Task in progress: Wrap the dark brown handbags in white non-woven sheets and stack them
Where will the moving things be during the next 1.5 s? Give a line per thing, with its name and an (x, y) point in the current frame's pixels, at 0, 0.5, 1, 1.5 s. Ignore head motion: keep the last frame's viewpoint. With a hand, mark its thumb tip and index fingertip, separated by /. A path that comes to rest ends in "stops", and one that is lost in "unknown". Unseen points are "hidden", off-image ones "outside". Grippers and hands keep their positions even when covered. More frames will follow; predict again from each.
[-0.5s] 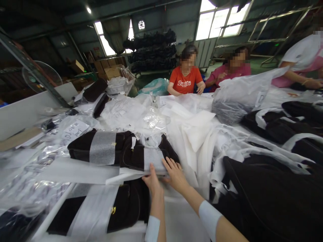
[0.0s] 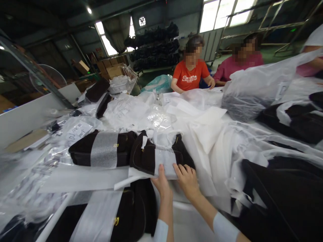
left hand: (161, 165)/(155, 165) (148, 161)/(145, 169) (148, 164)/(143, 173) (173, 189)/(169, 187)
right hand: (179, 175)/(174, 165) (181, 173)/(173, 163) (176, 184)/(171, 168) outside

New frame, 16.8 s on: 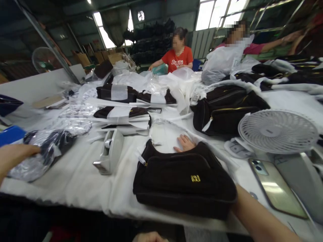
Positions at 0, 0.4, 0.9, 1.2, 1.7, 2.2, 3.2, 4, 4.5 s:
dark brown handbag with gold logo: (183, 180) hidden hidden hidden (185, 176) (182, 172) (176, 163) (172, 163) (173, 162)

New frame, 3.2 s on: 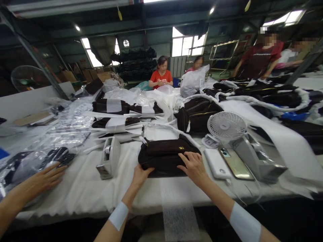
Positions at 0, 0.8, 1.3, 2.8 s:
left hand: (152, 168)/(148, 160) (143, 161)/(139, 155) (151, 168)/(152, 170) (138, 151)/(138, 161)
right hand: (181, 164)/(181, 156) (179, 159)/(180, 159) (194, 165)/(188, 165) (160, 166)/(160, 151)

